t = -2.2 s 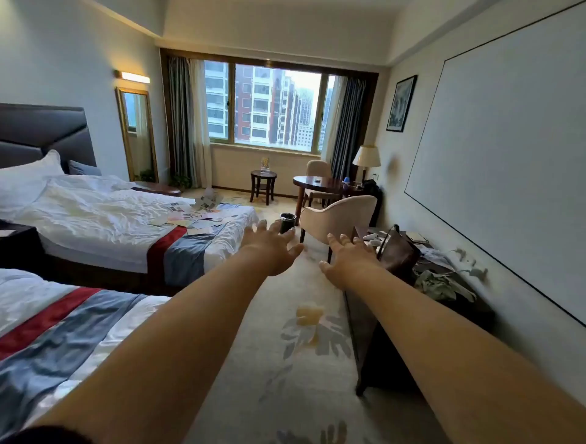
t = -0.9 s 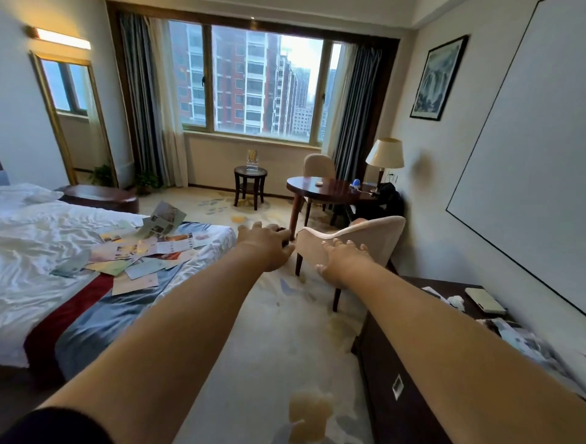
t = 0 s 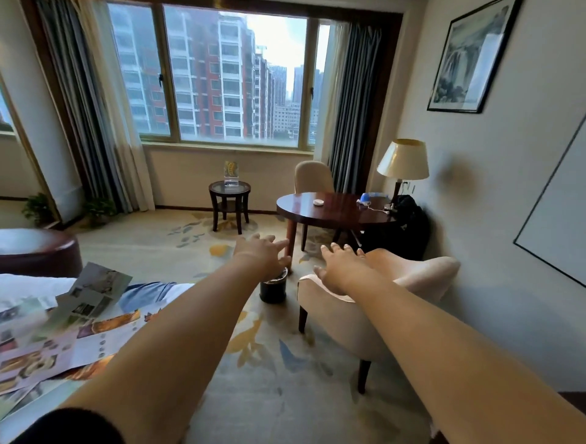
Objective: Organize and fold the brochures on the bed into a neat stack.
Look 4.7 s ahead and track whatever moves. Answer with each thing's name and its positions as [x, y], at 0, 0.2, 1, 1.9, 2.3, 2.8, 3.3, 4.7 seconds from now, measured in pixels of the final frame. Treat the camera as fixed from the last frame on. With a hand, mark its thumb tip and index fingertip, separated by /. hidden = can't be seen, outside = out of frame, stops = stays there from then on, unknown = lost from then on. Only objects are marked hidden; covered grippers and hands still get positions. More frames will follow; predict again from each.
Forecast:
lilac food brochure with crab cover: [64, 348] [64, 348] [64, 348] [64, 348] [64, 348] [67, 353] [80, 360] [74, 372]
left hand: [291, 255]/[287, 238] [280, 224]/[274, 213] [96, 220]/[84, 217] outside [37, 352]/[27, 350] [51, 362]/[40, 356] [59, 389]/[34, 394] [49, 421]/[23, 430]
right hand: [316, 264]/[324, 242] [295, 232]/[300, 218] [118, 211]/[111, 201] [13, 308]/outside [54, 345]/[39, 345] [70, 365]/[59, 357] [95, 367]/[76, 374] [70, 397]/[55, 399]

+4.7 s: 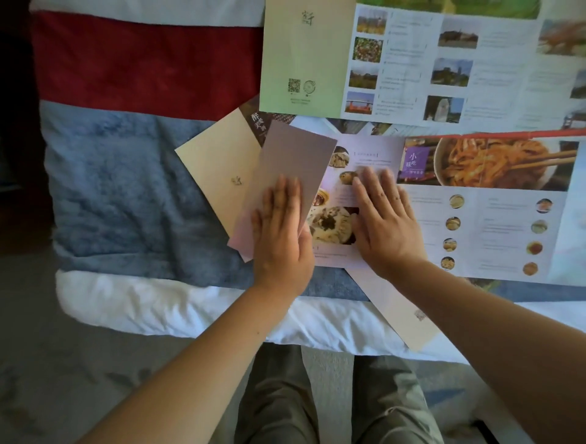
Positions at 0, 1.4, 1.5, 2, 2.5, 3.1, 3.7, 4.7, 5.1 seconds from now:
lilac food brochure with crab cover: [412, 201] [450, 220] [426, 214] [362, 188] [368, 184] [368, 173] [368, 180] [385, 182] [421, 185]
left hand: [301, 222]/[289, 180] [399, 219]/[397, 175] [377, 217]/[373, 173] [293, 192]/[276, 149] [296, 185]/[270, 140] [296, 184]/[272, 140] [305, 187]/[242, 134] [284, 176]/[249, 142] [394, 215]/[333, 149]
right hand: [356, 214]/[359, 178] [441, 226]/[455, 186] [419, 223]/[429, 184] [353, 203]/[364, 162] [352, 196]/[381, 151] [352, 196]/[380, 151] [356, 196]/[377, 154] [354, 196]/[375, 153] [379, 197]/[388, 151]

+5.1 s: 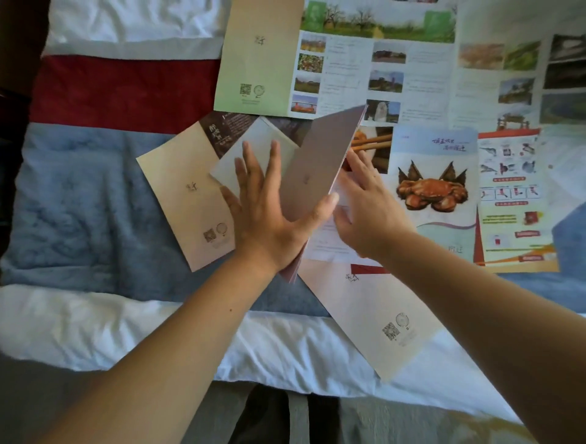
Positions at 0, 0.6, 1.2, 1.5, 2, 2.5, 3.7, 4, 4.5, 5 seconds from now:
lilac food brochure with crab cover: [380, 192] [381, 209] [379, 210] [288, 209] [262, 210] [254, 219] [175, 228] [172, 226] [128, 222] [119, 221]
red fire safety brochure: [508, 201] [508, 201] [508, 201] [457, 217] [453, 211] stops
beige and dark brown brochure: [190, 183] [190, 183] [190, 183] [190, 183] [190, 183] [190, 183] [218, 172] [242, 156] [226, 158] [226, 158]
left hand: [332, 194]/[275, 141] [393, 207]/[366, 160] [387, 208]/[362, 161] [286, 206]/[258, 165] [254, 208]/[222, 170] [255, 215]/[230, 173] [163, 246]/[151, 214] [176, 251]/[145, 212] [120, 254]/[94, 213] [100, 253]/[83, 212]
right hand: [335, 201]/[339, 156] [416, 226]/[431, 186] [408, 228]/[428, 185] [403, 226]/[435, 184] [287, 217]/[301, 181] [254, 229]/[254, 187] [192, 227]/[203, 191] [210, 203]/[226, 166] [119, 243]/[117, 208] [110, 243]/[105, 210]

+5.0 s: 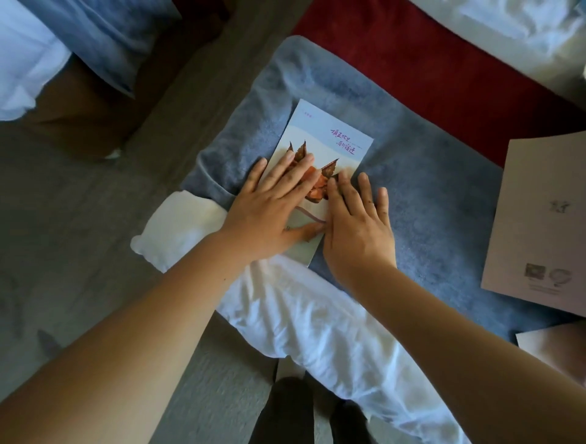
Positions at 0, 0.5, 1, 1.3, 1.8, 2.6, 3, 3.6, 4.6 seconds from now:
red fire safety brochure: outside outside outside outside outside [558, 322] [472, 344] [548, 334] [514, 322]
left hand: [323, 223]/[316, 166] [305, 254]/[314, 186] [307, 245]/[306, 189] [323, 224]/[323, 189] [576, 344]/outside outside outside outside outside
right hand: [331, 216]/[337, 176] [304, 192]/[326, 148] [313, 186]/[323, 149] [362, 235]/[355, 177] outside outside outside outside outside

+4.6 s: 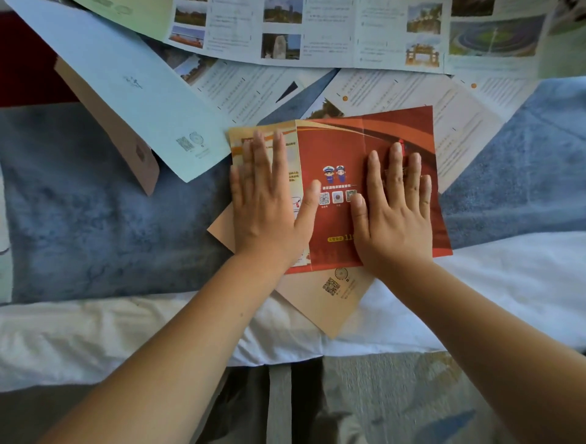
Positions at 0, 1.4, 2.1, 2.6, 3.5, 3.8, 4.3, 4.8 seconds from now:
red fire safety brochure: [337, 190] [331, 231] [328, 237] [346, 229] [312, 232] [309, 235] [274, 243] [110, 259]
left hand: [316, 181]/[271, 133] [288, 252]/[269, 207] [264, 260]/[248, 221] [289, 272]/[271, 213] [273, 238]/[245, 183] [292, 250]/[275, 209] [227, 255]/[225, 214] [15, 276]/[34, 261]
right hand: [361, 192]/[380, 152] [314, 233]/[324, 190] [329, 234]/[340, 193] [309, 202]/[352, 145] [314, 233]/[309, 194] [310, 248]/[315, 207] [267, 257]/[266, 218] [75, 287]/[67, 240]

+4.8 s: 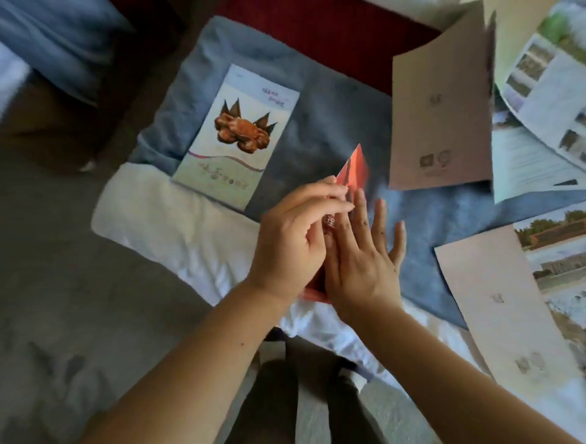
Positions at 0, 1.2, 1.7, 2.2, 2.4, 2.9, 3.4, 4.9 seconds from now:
red fire safety brochure: [337, 224] [238, 133] [242, 136] [235, 132] stops
beige and dark brown brochure: [440, 105] [440, 105] [440, 105] [440, 105] [440, 105] [451, 104] [406, 132] [390, 241]
light blue brochure: [526, 160] [526, 160] [526, 160] [526, 160] [526, 160] [526, 160] [542, 138] [521, 213]
left hand: [313, 204]/[336, 202] [239, 172]/[226, 130] [244, 182]/[235, 137] [231, 193]/[235, 146] [307, 212]/[312, 172] [484, 183]/[541, 99] [428, 175]/[483, 132] [385, 310]/[422, 268]
right hand: [334, 236]/[342, 195] [243, 171]/[249, 112] [254, 168]/[256, 129] [285, 201]/[279, 156] [343, 252]/[326, 211] [539, 218]/[528, 195] [520, 178]/[535, 181] [498, 326]/[493, 328]

